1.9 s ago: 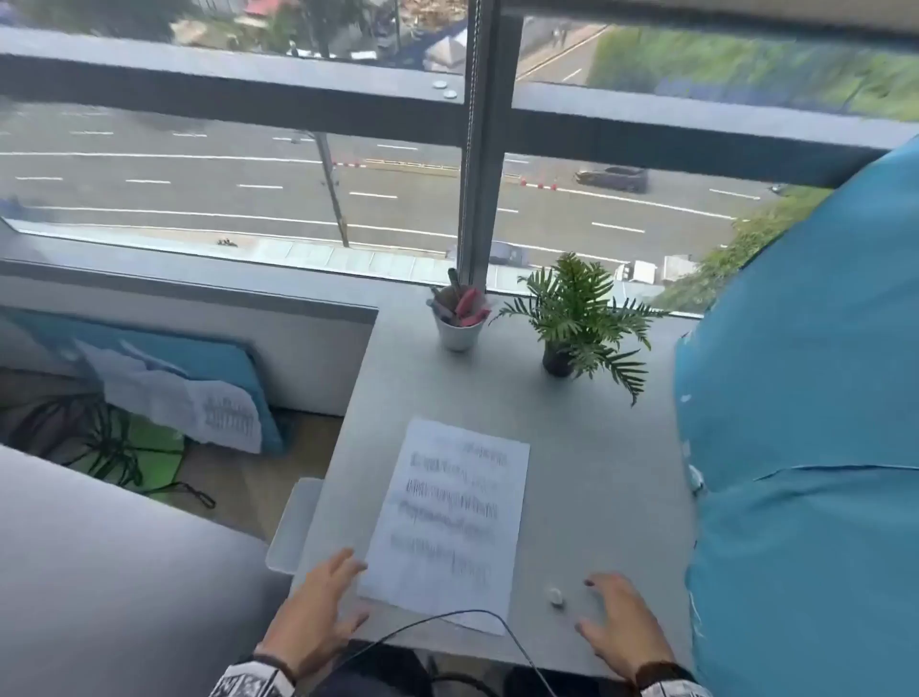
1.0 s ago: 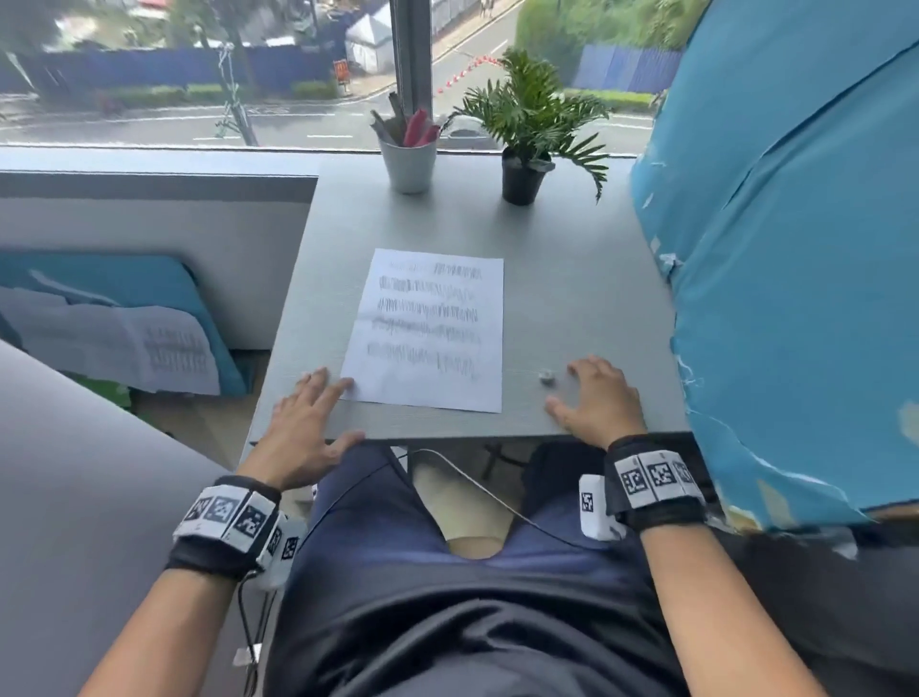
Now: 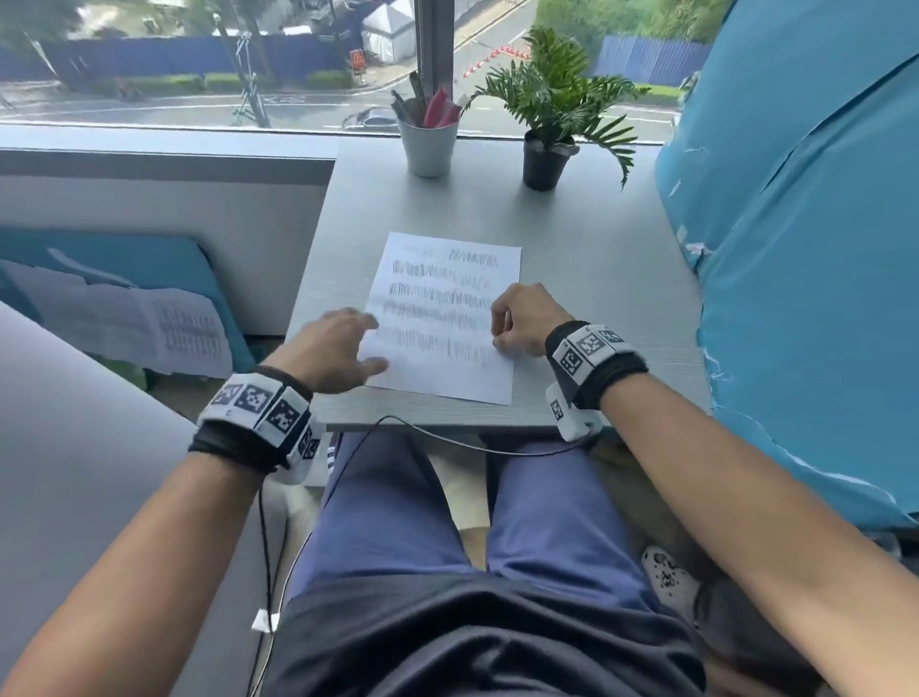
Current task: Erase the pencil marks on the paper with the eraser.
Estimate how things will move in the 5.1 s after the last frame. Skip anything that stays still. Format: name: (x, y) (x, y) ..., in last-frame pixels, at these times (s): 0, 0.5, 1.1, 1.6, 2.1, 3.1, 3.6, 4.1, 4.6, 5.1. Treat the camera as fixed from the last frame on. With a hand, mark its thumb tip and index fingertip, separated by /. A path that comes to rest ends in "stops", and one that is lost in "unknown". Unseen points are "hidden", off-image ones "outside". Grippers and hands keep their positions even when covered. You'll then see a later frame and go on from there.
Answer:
left hand: (388, 361)/(378, 320) (466, 388)/(479, 316) (466, 387)/(482, 310) (482, 387)/(480, 307) (487, 389)/(476, 307) (490, 388)/(483, 320) (487, 398)/(486, 317) (491, 399)/(486, 312) (457, 381)/(472, 312) (467, 398)/(481, 313)
right hand: (508, 339)/(502, 341) (490, 333)/(487, 334) (486, 342)/(486, 340) (493, 318)/(492, 316) (491, 321)/(489, 318) (485, 347)/(485, 345) (488, 353)/(486, 348) (496, 357)/(496, 354) (505, 323)/(503, 319) (485, 328)/(484, 325)

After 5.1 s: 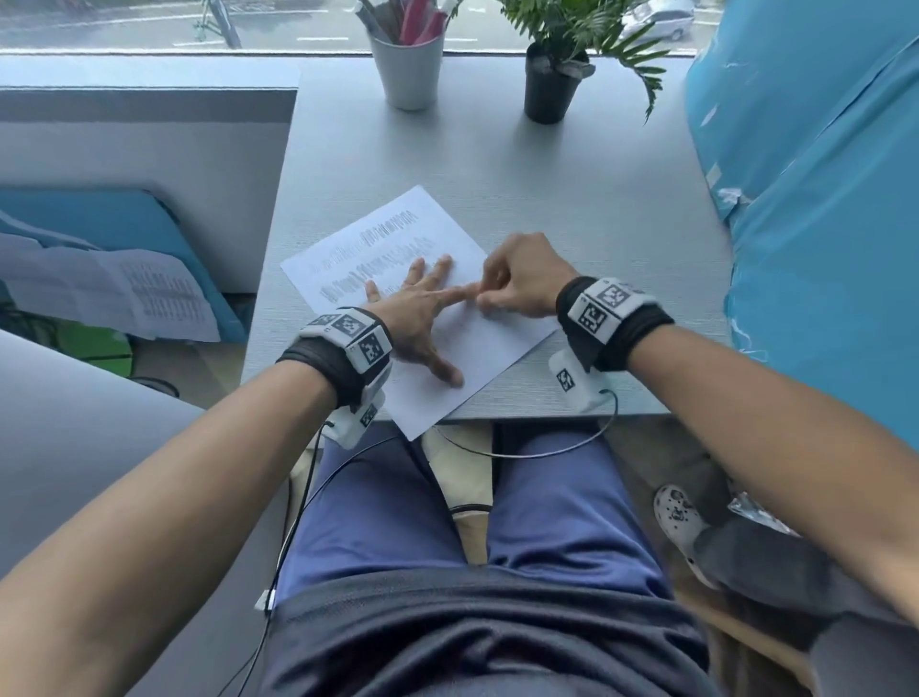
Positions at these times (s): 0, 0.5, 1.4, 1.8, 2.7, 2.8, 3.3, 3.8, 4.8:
left hand: (463, 387)/(477, 284) (483, 382)/(475, 279) (479, 382)/(487, 279) (477, 385)/(487, 279) (484, 381)/(474, 265) (483, 380)/(474, 264) (489, 380)/(474, 264) (488, 375)/(477, 263) (496, 381)/(482, 269)
right hand: (481, 306)/(481, 302) (476, 335)/(477, 331) (497, 318)/(499, 313) (498, 332)/(503, 328) (493, 280)/(494, 279) (464, 328)/(462, 328) (490, 276)/(496, 275) (465, 328)/(470, 327) (482, 324)/(485, 319)

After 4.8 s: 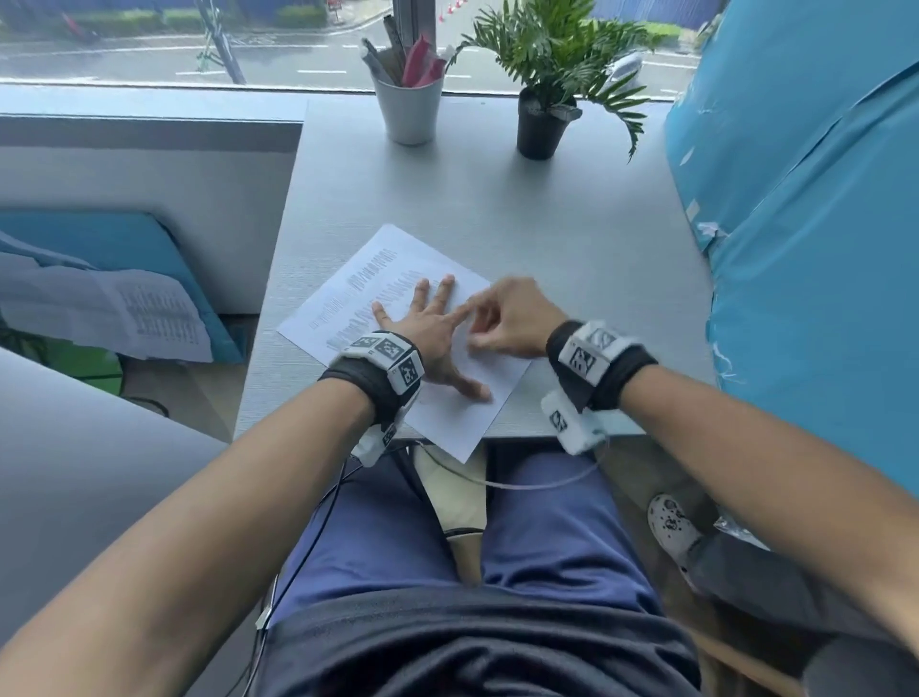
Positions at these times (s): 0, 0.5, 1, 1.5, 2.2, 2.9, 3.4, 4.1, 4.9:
left hand: (491, 402)/(478, 294) (491, 403)/(479, 295) (493, 402)/(479, 293) (492, 398)/(476, 293) (453, 416)/(466, 296) (457, 417)/(465, 294) (458, 417)/(464, 292) stops
right hand: (477, 346)/(481, 342) (488, 334)/(494, 330) (490, 328)/(495, 325) (466, 355)/(468, 350) (477, 303)/(480, 311) (477, 310)/(483, 320) (459, 354)/(467, 362) (478, 316)/(484, 322) (466, 363)/(475, 370)

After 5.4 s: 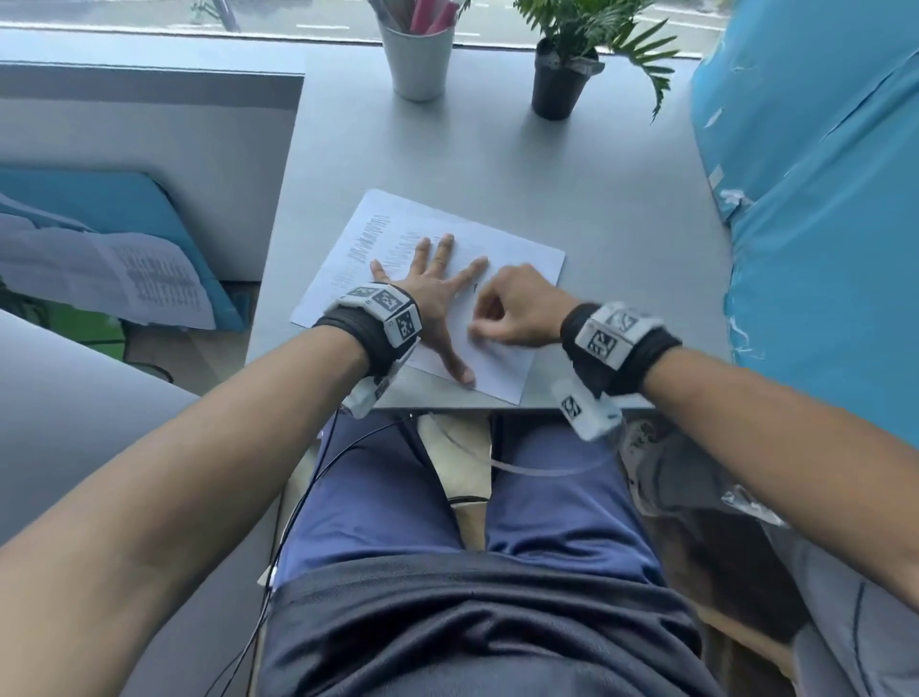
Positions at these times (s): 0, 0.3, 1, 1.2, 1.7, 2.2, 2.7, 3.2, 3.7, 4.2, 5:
white paper sheet with pencil marks: (431, 290) (431, 290) (431, 290) (431, 290) (431, 290) (431, 290) (431, 290) (446, 273) stops
left hand: (469, 390)/(481, 258) (471, 391)/(482, 256) (468, 386)/(480, 254) (469, 388)/(481, 255) (470, 389)/(480, 255) (469, 388)/(480, 255) (471, 391)/(481, 256) (483, 365)/(474, 259) (488, 370)/(474, 254) stops
right hand: (476, 330)/(485, 332) (470, 355)/(480, 358) (475, 342)/(485, 345) (488, 296)/(496, 298) (493, 292)/(502, 295) (477, 349)/(484, 349) (479, 332)/(486, 331) (518, 272)/(512, 275) (462, 334)/(461, 338) (464, 328)/(458, 326) (462, 328)/(457, 328)

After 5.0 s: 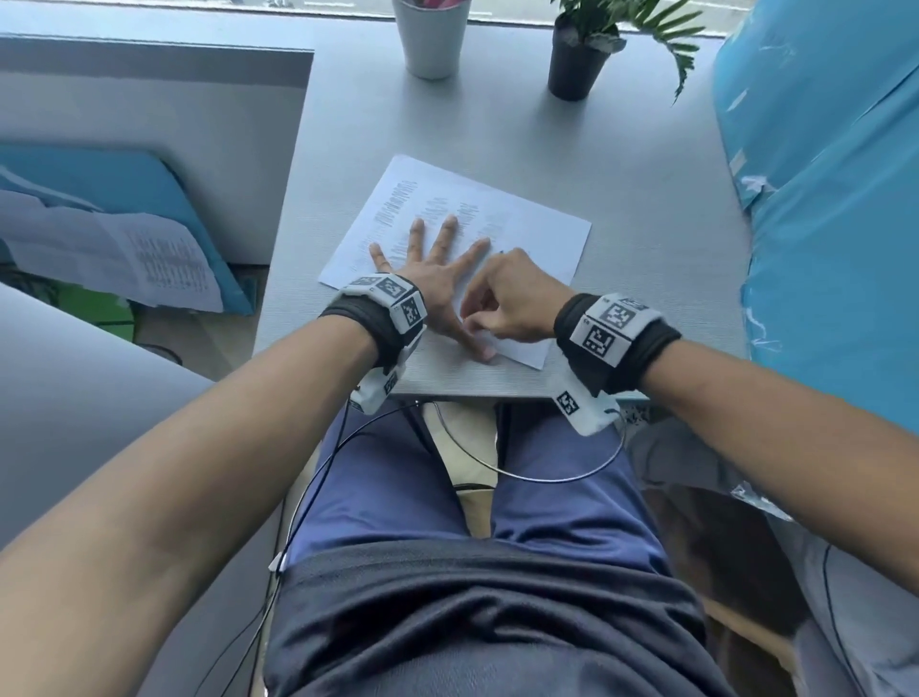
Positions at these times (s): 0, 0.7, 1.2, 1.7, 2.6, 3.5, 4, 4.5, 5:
left hand: (499, 363)/(487, 238) (497, 363)/(486, 237) (496, 364)/(487, 238) (497, 363)/(488, 237) (489, 349)/(486, 240) (498, 344)/(520, 288) (486, 306)/(483, 237) (473, 322)/(477, 229) (467, 348)/(477, 223)
right hand: (472, 316)/(467, 315) (485, 306)/(481, 303) (493, 297)/(490, 293) (497, 297)/(495, 292) (492, 296)/(491, 293) (541, 285)/(539, 282) (540, 283)/(538, 282) (541, 283)/(538, 283) (492, 242)/(493, 244)

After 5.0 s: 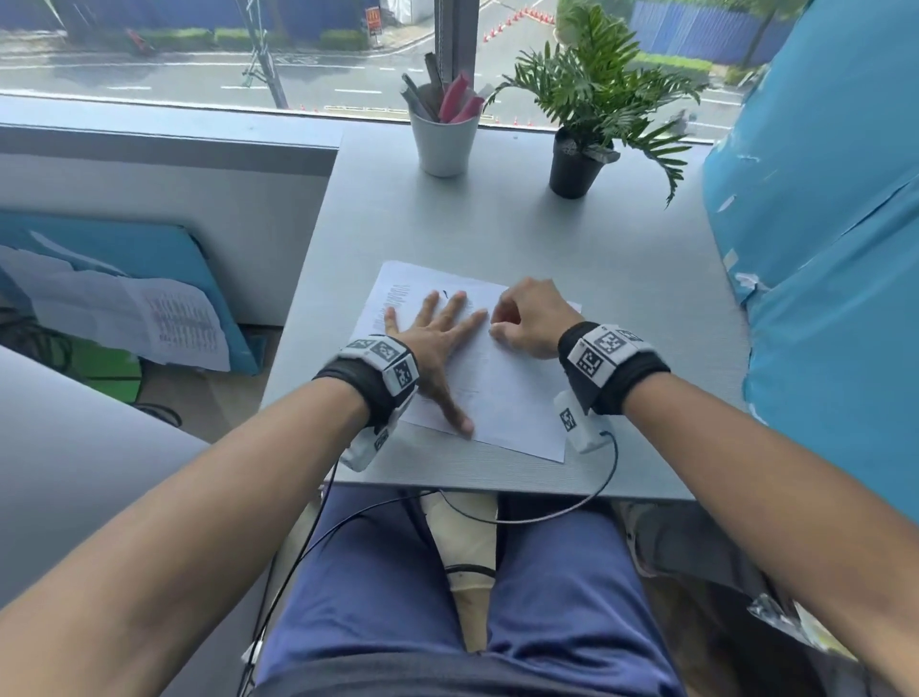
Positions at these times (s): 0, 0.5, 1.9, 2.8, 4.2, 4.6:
left hand: (467, 436)/(480, 310) (467, 440)/(480, 307) (464, 451)/(479, 309) (465, 450)/(480, 308) (438, 440)/(478, 324) (439, 441)/(479, 323)
right hand: (495, 331)/(496, 332) (494, 330)/(494, 334) (491, 326)/(496, 330) (485, 347)/(489, 350) (467, 397)/(471, 400) (463, 412)/(469, 417)

